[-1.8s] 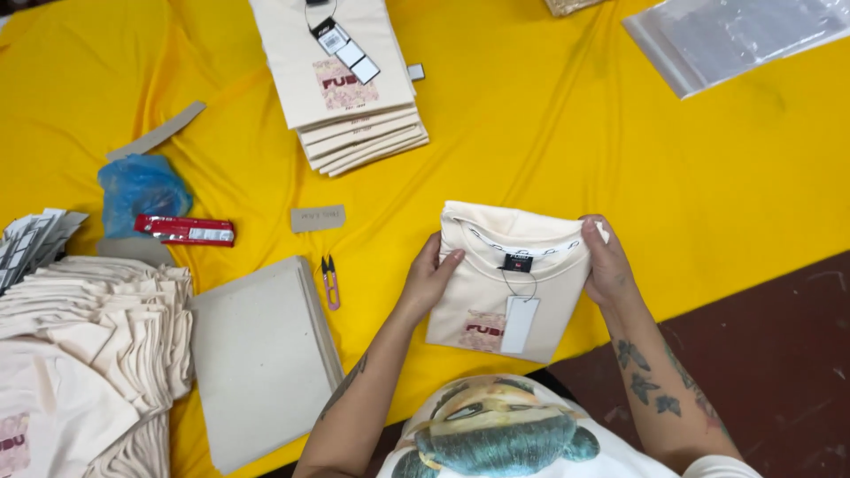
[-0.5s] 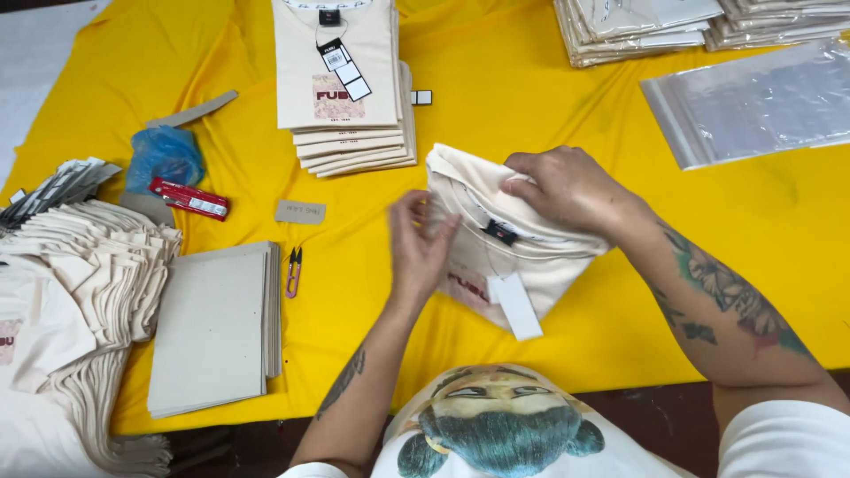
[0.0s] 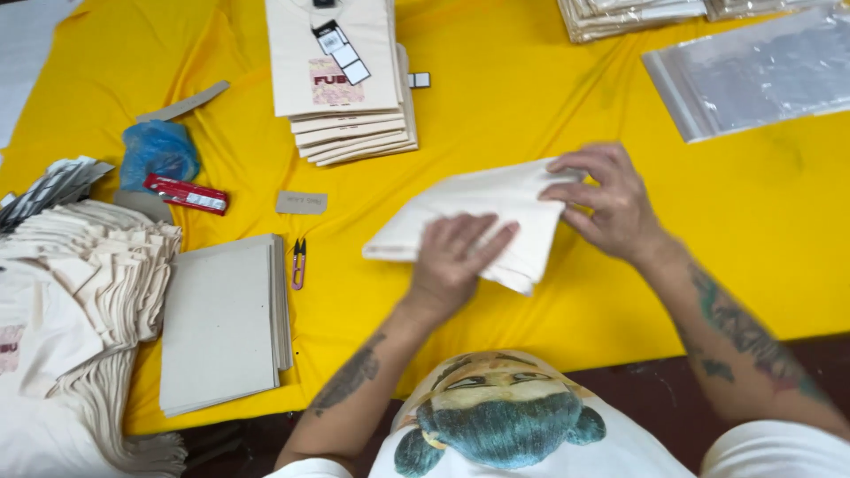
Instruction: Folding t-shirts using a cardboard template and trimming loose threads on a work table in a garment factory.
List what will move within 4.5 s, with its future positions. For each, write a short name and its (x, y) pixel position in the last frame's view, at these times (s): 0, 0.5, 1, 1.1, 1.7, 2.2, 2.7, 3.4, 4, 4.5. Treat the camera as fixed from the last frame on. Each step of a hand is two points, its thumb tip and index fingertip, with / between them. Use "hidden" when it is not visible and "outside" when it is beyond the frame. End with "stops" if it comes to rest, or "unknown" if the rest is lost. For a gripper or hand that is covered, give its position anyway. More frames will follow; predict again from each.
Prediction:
cream FUBU t-shirt with hang tag and cardboard insert: (471, 223) (480, 253) (488, 246) (486, 248) (432, 274) (438, 284) (440, 282) (430, 279) (429, 286) (435, 286)
left hand: (485, 249)/(509, 232) (513, 272)/(511, 249) (498, 238)/(493, 236) (475, 240)/(460, 237) (284, 282)/(268, 273) (497, 265)/(510, 250) (563, 277)/(573, 284) (536, 267)/(525, 242) (539, 259)/(538, 250) (552, 266)/(548, 261)
right hand: (547, 212)/(541, 193) (532, 243)/(522, 239) (507, 247)/(499, 244) (492, 262)/(489, 245) (576, 283)/(593, 263) (573, 322)/(592, 313) (601, 313)/(597, 310) (546, 300)/(559, 272) (547, 292)/(549, 280) (549, 275)/(552, 261)

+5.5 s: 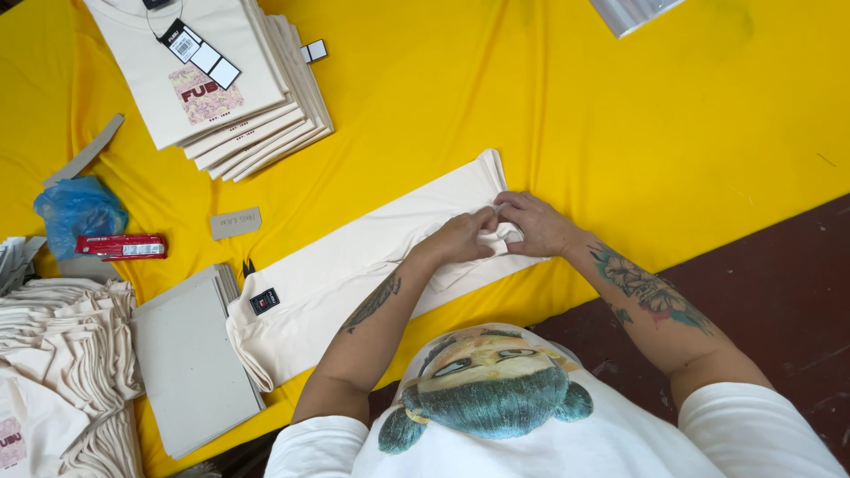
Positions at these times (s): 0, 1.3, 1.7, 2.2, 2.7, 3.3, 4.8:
cream FUBU t-shirt with hang tag and cardboard insert: (375, 266) (380, 268) (387, 265) (383, 262) (381, 263) (383, 261) (462, 216)
left hand: (489, 251)/(492, 230) (495, 149)/(486, 144) (496, 147)/(500, 132) (421, 209)/(416, 188) (260, 342)/(234, 338) (273, 325)/(254, 333) (466, 242)/(458, 212)
right hand: (503, 247)/(498, 219) (464, 268)/(455, 244) (466, 269)/(457, 245) (466, 263)/(451, 238) (459, 265)/(447, 233) (456, 280)/(446, 234) (482, 261)/(491, 249)

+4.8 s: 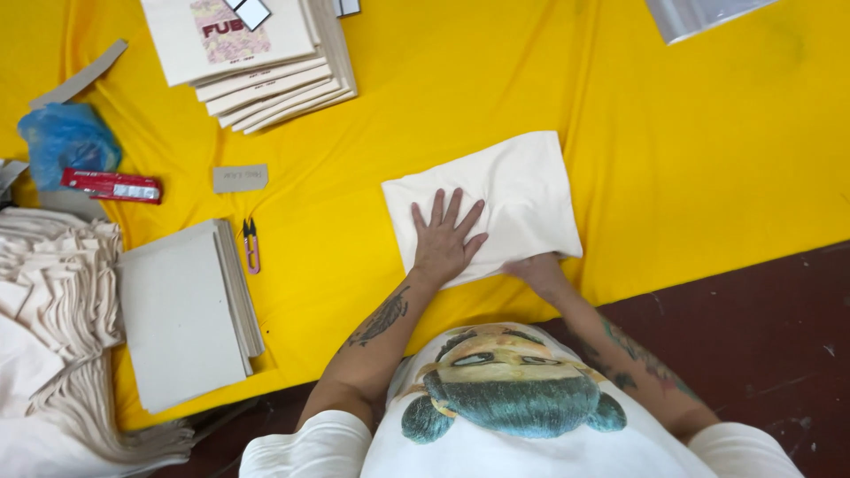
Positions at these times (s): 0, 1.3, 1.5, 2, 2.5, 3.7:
cream FUBU t-shirt with hang tag and cardboard insert: (485, 208) (495, 208) (514, 191) (454, 232) (453, 228) (447, 221)
left hand: (485, 235)/(481, 203) (440, 206)/(438, 195) (487, 191)/(505, 165) (378, 276)/(417, 280) (507, 204)/(504, 196) (474, 151)/(474, 146)
right hand: (501, 257)/(508, 246) (518, 201)/(540, 176) (563, 169)/(565, 175) (550, 212)/(552, 204) (521, 188)/(529, 183) (489, 196)/(474, 179)

